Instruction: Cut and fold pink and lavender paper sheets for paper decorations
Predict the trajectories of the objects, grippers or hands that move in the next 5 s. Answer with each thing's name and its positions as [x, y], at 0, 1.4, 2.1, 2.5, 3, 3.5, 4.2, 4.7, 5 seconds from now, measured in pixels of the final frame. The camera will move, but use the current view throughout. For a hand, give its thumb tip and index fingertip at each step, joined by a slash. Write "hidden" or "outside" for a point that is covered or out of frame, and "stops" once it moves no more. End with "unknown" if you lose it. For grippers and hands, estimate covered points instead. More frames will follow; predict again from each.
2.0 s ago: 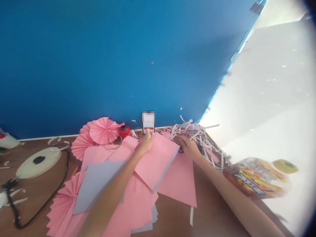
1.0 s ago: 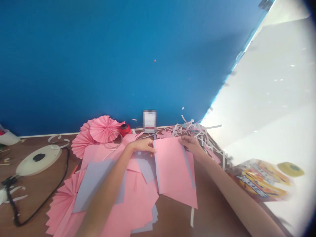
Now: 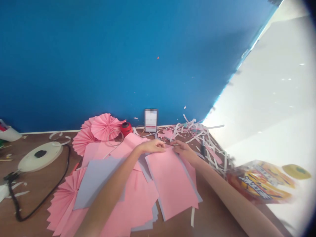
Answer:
pink and lavender layered paper: [173, 183] [164, 170] [162, 158] [171, 142] [173, 136] [181, 127] [179, 128] [173, 134] [172, 134]
left hand: [168, 150]/[165, 152] [153, 152]/[157, 149] [157, 136]/[159, 133] [151, 130]/[160, 139] [163, 148]/[160, 154] [156, 140]/[158, 140] [157, 136]/[161, 133] [163, 140]/[163, 140] [162, 141]/[163, 143]
right hand: [173, 148]/[171, 146] [185, 145]/[181, 143] [177, 152]/[174, 150] [182, 142]/[178, 138] [183, 138]/[181, 134] [188, 134]/[186, 131] [187, 135]/[185, 133] [182, 138]/[180, 137] [183, 138]/[180, 138]

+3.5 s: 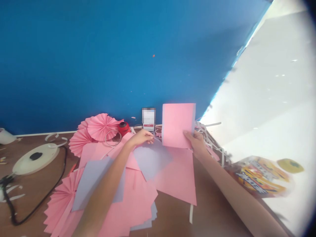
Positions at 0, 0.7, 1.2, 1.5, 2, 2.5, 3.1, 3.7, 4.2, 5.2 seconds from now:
pink and lavender layered paper: [178, 126] [177, 127] [171, 133] [170, 133] [170, 135] [169, 140] [163, 146] [163, 150] [160, 169] [165, 124]
left hand: [154, 139]/[156, 139] [155, 135]/[159, 132] [161, 138]/[161, 138] [160, 140]/[161, 142] [161, 143]/[161, 146] [156, 144]/[155, 148] [157, 134]/[157, 135] [159, 135]/[159, 134] [159, 153]/[165, 149] [151, 120]/[148, 118]
right hand: [185, 132]/[183, 130] [184, 133]/[182, 131] [180, 137]/[177, 135] [180, 136]/[178, 136] [182, 136]/[180, 137] [182, 134]/[181, 136] [177, 138]/[177, 139] [180, 150]/[174, 146] [175, 153]/[174, 148] [177, 146]/[174, 141]

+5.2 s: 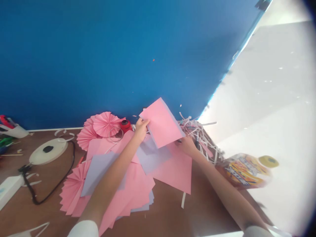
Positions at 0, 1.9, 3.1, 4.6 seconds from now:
pink and lavender layered paper: [162, 123] [110, 169] stops
small lavender paper sheet: [152, 155] [152, 155] [152, 149] [190, 109]
pink paper sheet: hidden [168, 161] [178, 172] [185, 175]
right hand: [174, 142]/[171, 138] [180, 142]/[182, 143] [166, 143]/[164, 140] [188, 122]/[192, 126]

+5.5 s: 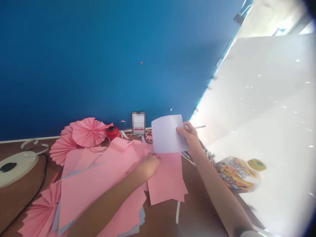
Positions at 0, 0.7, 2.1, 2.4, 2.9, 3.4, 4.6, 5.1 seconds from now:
small lavender paper sheet: [168, 134] [163, 164] [148, 169] [148, 169] [153, 149] [145, 145] [147, 148] [146, 148]
black-handled scissors: [171, 141] [171, 141] [171, 141] [179, 142] [175, 141] [173, 144] stops
left hand: [151, 168]/[157, 164] [154, 152]/[156, 138] [147, 158]/[150, 155] [148, 158]/[149, 157] [148, 140]/[149, 139] [141, 136]/[143, 134] [143, 140]/[143, 140] [142, 140]/[142, 141]
right hand: [179, 128]/[182, 126] [168, 148]/[167, 148] [177, 140]/[173, 134] [183, 142]/[178, 135] [176, 143]/[171, 140] [174, 149]/[173, 145] [171, 150]/[168, 147] [171, 150]/[168, 147]

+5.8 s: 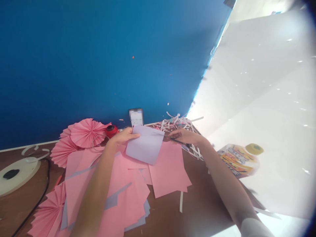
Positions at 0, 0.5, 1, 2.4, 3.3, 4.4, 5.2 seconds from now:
small lavender paper sheet: [145, 144] [146, 144] [146, 145] [150, 149] [149, 148] [149, 149] [156, 153]
left hand: [141, 136]/[141, 137] [141, 136]/[141, 137] [141, 137]/[142, 137] [148, 139]/[150, 137] [147, 138]/[148, 138] [148, 134]/[149, 135] [154, 138]/[155, 141]
right hand: [171, 142]/[166, 139] [173, 142]/[167, 139] [172, 143]/[168, 141] [169, 145]/[166, 144] [168, 144]/[163, 141] [168, 144]/[163, 142] [165, 144]/[160, 140]

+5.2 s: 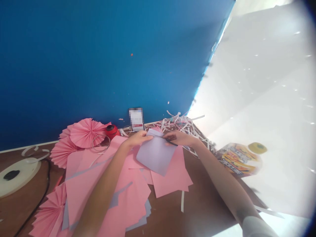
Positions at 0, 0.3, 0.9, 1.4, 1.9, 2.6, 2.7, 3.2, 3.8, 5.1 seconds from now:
small lavender paper sheet: [157, 153] [157, 153] [156, 155] [157, 157] [153, 143] [155, 150] [155, 150] [144, 141] [151, 136] [153, 154]
black-handled scissors: [165, 139] [164, 138] [164, 139] [164, 141] [172, 137] [168, 137] [167, 137] [173, 133] hidden [168, 134]
left hand: [154, 137]/[155, 140] [154, 137]/[155, 140] [154, 138]/[156, 141] [156, 141]/[159, 141] [147, 130]/[149, 131] [152, 138]/[155, 137] [154, 141]/[157, 139] [143, 133]/[142, 129] [147, 131]/[148, 129] [152, 145]/[151, 146]
right hand: [166, 144]/[160, 139] [167, 145]/[160, 139] [167, 145]/[161, 141] [166, 146]/[161, 142] [168, 138]/[165, 135] [166, 143]/[163, 137] [166, 144]/[162, 137] [169, 138]/[167, 134] unknown

